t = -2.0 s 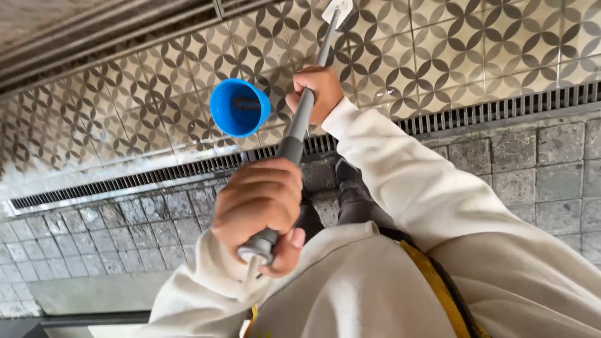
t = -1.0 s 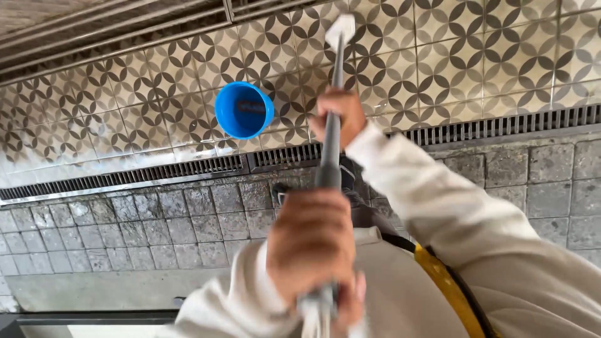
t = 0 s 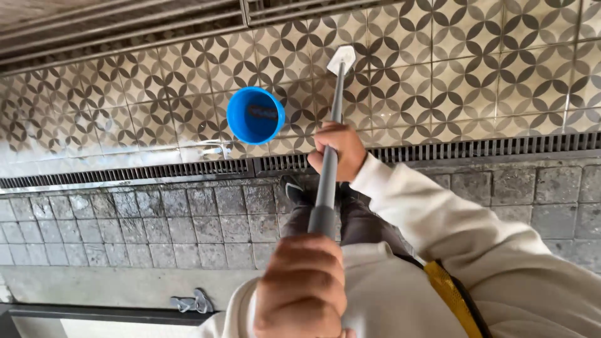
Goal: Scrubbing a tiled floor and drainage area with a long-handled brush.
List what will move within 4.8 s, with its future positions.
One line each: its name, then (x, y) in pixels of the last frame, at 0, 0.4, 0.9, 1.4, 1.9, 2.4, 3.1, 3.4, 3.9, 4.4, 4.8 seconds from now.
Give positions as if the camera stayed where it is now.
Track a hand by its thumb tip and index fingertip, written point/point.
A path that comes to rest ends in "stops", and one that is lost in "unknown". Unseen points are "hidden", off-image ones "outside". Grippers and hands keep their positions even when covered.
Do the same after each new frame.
long-handled grey scrub brush with white head: (332, 143) (280, 128) (256, 122) (244, 106) (267, 78) (289, 72) (333, 141) (352, 142) (375, 156) (412, 164) (423, 158)
left hand: (350, 301)/(327, 302) (259, 266)/(234, 265) (226, 262)/(207, 253) (193, 222)/(167, 220) (212, 211)/(184, 209) (244, 205)/(221, 206) (314, 282)/(295, 281) (352, 288)/(338, 298) (398, 309)/(382, 314) (469, 315)/(450, 322) (484, 309)/(473, 319)
right hand: (313, 143)/(329, 144) (276, 127)/(293, 129) (264, 119)/(277, 122) (251, 106)/(265, 107) (266, 94)/(280, 97) (276, 88)/(292, 91) (307, 130)/(324, 134) (323, 136)/(340, 139) (336, 150)/(352, 151) (359, 151)/(375, 153) (369, 143)/(385, 146)

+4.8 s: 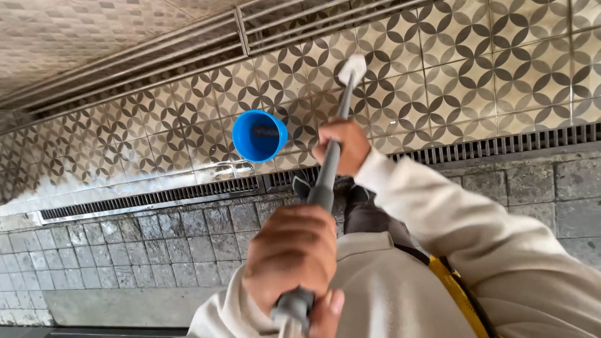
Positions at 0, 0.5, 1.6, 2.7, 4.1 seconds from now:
long-handled grey scrub brush with white head: (335, 141) (333, 155) (269, 160) (253, 194) (258, 200)
left hand: (335, 264)/(314, 270) (339, 287)/(319, 299) (235, 297)/(213, 299) outside outside
right hand: (316, 139)/(331, 140) (312, 151)/(326, 150) (274, 164)/(286, 164) (262, 187)/(276, 188) (264, 196)/(277, 196)

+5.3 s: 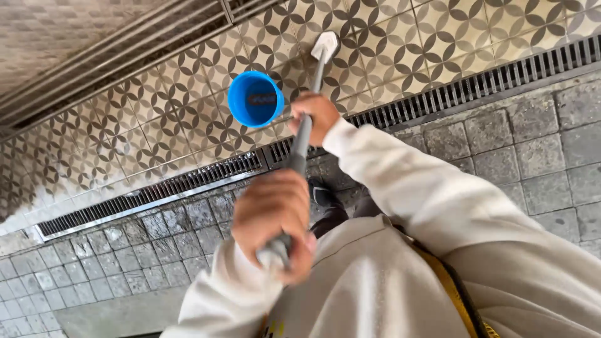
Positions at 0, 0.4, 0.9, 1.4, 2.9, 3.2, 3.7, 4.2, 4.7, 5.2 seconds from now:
long-handled grey scrub brush with white head: (308, 114) (312, 109) (327, 108) (334, 111) (345, 122) (334, 62) (297, 57) (258, 61) (246, 73) (257, 81)
left hand: (314, 244)/(298, 251) (334, 237)/(317, 246) (358, 239)/(343, 245) (364, 250)/(348, 254) (381, 234)/(358, 239) (362, 179)/(344, 182) (313, 175)/(290, 177) (243, 174)/(217, 170) (218, 175)/(190, 173) (234, 185)/(200, 185)
right hand: (296, 131)/(309, 127) (301, 126)/(314, 126) (313, 126)/(325, 126) (319, 133)/(333, 131) (326, 128)/(340, 130) (310, 87)/(326, 87) (288, 89)/(304, 86) (263, 83)/(278, 83) (253, 90)/(268, 87) (263, 95)/(278, 94)

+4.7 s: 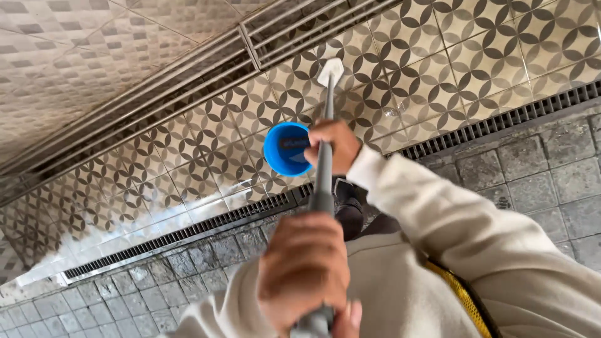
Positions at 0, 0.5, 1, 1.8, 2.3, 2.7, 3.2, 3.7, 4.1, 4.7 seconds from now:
long-handled grey scrub brush with white head: (326, 143) (340, 152) (360, 142) (397, 125) (419, 141) (438, 118) (465, 131) (489, 138) (502, 141) (506, 102)
left hand: (352, 278)/(331, 283) (382, 296)/(354, 302) (397, 260)/(386, 271) (479, 261)/(466, 269) (524, 285)/(507, 294) (550, 255)/(544, 263) (592, 258)/(600, 263) outside outside outside
right hand: (309, 144)/(324, 141) (319, 149)/(335, 148) (330, 136)/(344, 135) (355, 133)/(368, 135) (364, 142)/(381, 141) (383, 123)/(399, 126) (402, 134)/(417, 134) (420, 135)/(436, 137) (431, 144)/(449, 146) (440, 114)/(457, 115)

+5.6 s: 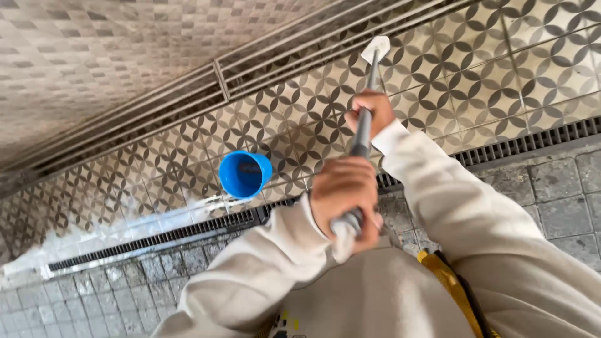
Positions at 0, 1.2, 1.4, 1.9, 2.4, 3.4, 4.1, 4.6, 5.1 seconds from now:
long-handled grey scrub brush with white head: (366, 110) (384, 150) (259, 233) (258, 238) (249, 250) (489, 222) (596, 188) outside outside
left hand: (386, 232)/(369, 229) (253, 259)/(254, 248) (252, 254)/(252, 238) (238, 251)/(239, 231) (219, 252)/(220, 239) (286, 226)/(293, 212) outside outside outside
right hand: (352, 123)/(365, 126) (482, 173)/(486, 186) (318, 271)/(322, 277) (248, 247)/(257, 247) (230, 250)/(235, 250) outside/(577, 305) (574, 164)/(595, 176) (576, 108)/(599, 115) outside

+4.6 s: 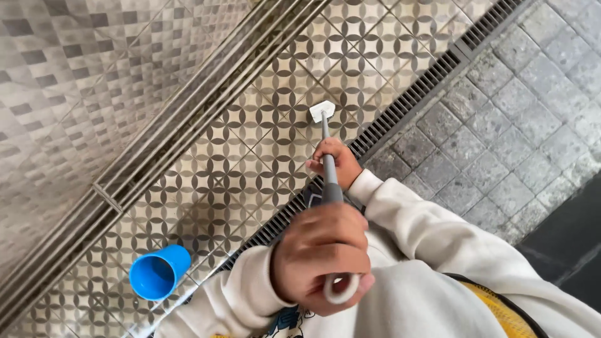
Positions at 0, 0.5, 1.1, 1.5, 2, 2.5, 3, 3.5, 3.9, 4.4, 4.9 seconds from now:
long-handled grey scrub brush with white head: (329, 160) (369, 70) outside (357, 8) (354, 33) (335, 63) (328, 85) (315, 98) (311, 96) (300, 82) (293, 73)
left hand: (373, 284)/(362, 261) (413, 131)/(411, 138) outside (463, 43)/(454, 51) (458, 53)/(447, 58) (422, 86)/(411, 95) (397, 116)/(384, 130) (331, 115)/(326, 131) (340, 123)/(344, 143) (371, 123)/(363, 124) (381, 115)/(368, 129)
right hand: (309, 163)/(321, 163) (343, 89)/(356, 89) (345, 65)/(355, 54) (341, 69)/(351, 58) (344, 85)/(351, 72) (335, 100)/(343, 87) (330, 110)/(336, 96) (321, 128)/(329, 117) (318, 127)/(326, 115) (309, 117)/(317, 107) (305, 112)/(312, 100)

